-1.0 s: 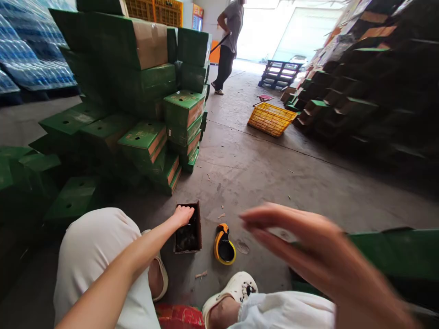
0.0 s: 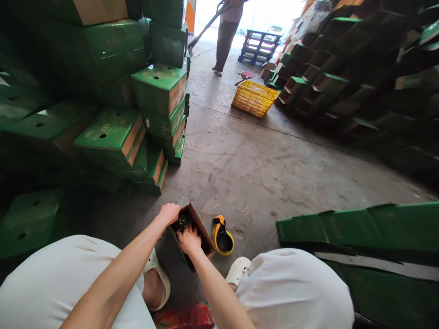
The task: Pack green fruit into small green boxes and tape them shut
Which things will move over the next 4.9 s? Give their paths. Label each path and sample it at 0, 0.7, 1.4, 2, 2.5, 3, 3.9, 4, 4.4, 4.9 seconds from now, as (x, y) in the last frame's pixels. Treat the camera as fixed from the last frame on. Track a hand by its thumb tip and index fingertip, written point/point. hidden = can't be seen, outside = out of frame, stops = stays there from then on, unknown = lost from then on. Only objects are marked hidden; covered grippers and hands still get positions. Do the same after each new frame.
left hand: (176, 211)/(176, 214) (175, 216)/(175, 218) (175, 214)/(173, 219) (184, 218)/(179, 206) (185, 207)/(182, 210) (177, 218)/(172, 208) (173, 213)/(172, 210) (174, 213)/(172, 210) (177, 214)/(173, 212) (174, 219)/(171, 214)
right hand: (179, 234)/(184, 225) (177, 235)/(166, 231) (207, 237)/(207, 230) (194, 242)/(204, 233) (198, 233)/(203, 234) (203, 231)/(219, 226) (195, 229)/(198, 220) (196, 229)/(198, 219) (200, 230)/(216, 224) (206, 231)/(213, 225)

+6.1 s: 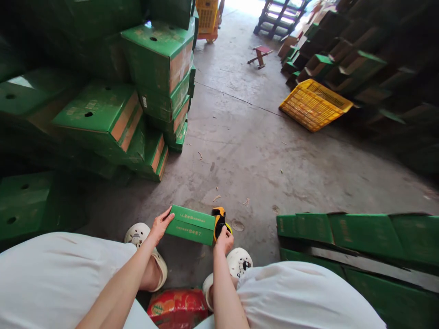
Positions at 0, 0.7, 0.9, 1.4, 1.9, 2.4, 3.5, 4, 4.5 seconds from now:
small green cardboard box: (191, 225) (199, 224) stops
yellow tape dispenser: (221, 224) (216, 201) (201, 220) stops
left hand: (175, 212)/(173, 207) (185, 210)/(183, 205) (187, 211)/(185, 205) (175, 197)/(178, 200) (190, 210)/(188, 215) (190, 208)/(188, 212) (169, 207)/(171, 207) (178, 211)/(176, 203) (181, 207)/(186, 212)
right hand: (225, 225)/(222, 228) (217, 199)/(220, 208) (199, 216)/(208, 222) (199, 222)/(208, 225) stops

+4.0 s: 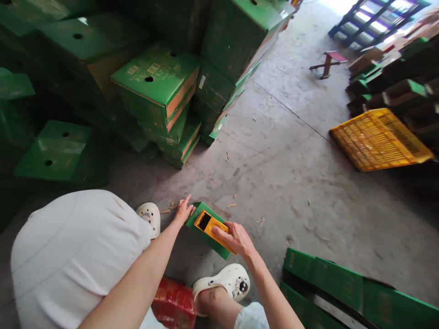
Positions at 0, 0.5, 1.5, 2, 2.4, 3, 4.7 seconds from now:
small green cardboard box: (209, 229) (210, 232) (213, 237) (214, 238) (213, 236) (214, 238) (217, 241)
yellow tape dispenser: (214, 229) (215, 231) (246, 263) (242, 259) (244, 263) (282, 295) hidden
left hand: (190, 206)/(191, 198) (196, 205)/(198, 210) (194, 215)/(201, 206) (207, 250)/(218, 222) (204, 247)/(223, 225) (203, 248)/(226, 233) (193, 237)/(215, 224)
right hand: (214, 227)/(225, 237) (212, 227)/(223, 237) (240, 258)/(255, 269) (235, 256)/(247, 262) (239, 263)/(251, 267) (270, 289)/(283, 302) unknown

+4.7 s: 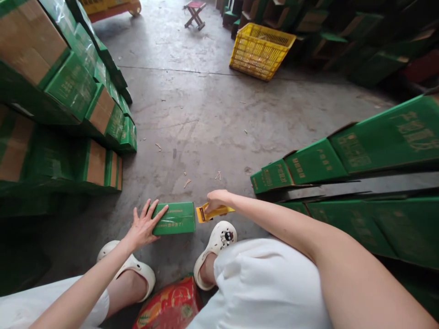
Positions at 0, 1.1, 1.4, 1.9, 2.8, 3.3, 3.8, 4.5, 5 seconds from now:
small green cardboard box: (173, 218) (162, 212) (162, 212) (162, 212) (162, 212) (162, 212) (162, 212) (156, 210) (147, 201)
yellow tape dispenser: hidden (187, 218) (187, 218) (189, 216) (204, 221) (204, 219) (200, 217) (191, 214) (158, 204)

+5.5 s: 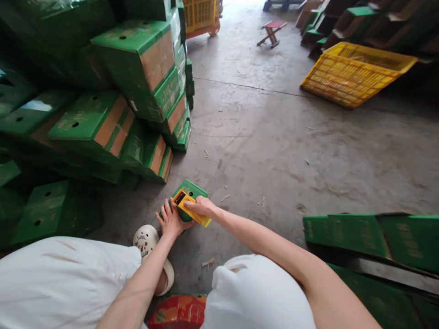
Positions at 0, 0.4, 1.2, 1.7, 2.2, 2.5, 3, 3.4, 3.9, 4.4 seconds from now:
small green cardboard box: (188, 200) (184, 204) (183, 204) (185, 202) (180, 195) (181, 194) (200, 211) (212, 227) (209, 219) (206, 217)
yellow tape dispenser: (191, 208) (227, 238) (220, 231) (220, 230) (206, 213) (207, 212) (247, 229) (255, 242) (237, 238) hidden
left hand: (190, 220)/(171, 198) (190, 220)/(170, 198) (190, 224)/(188, 200) (186, 220)/(179, 196) (171, 199)/(164, 190) (175, 197)/(168, 187) (202, 212)/(193, 203) (207, 225)/(197, 215) (215, 239)/(206, 209) (207, 236)/(207, 208)
right hand: (184, 204)/(193, 210) (219, 231)/(230, 242) (213, 225)/(221, 233) (212, 226)/(222, 235) (200, 208)/(209, 218) (200, 208)/(209, 218) (242, 223)/(250, 234) (249, 236)/(258, 245) (231, 232)/(241, 244) unknown

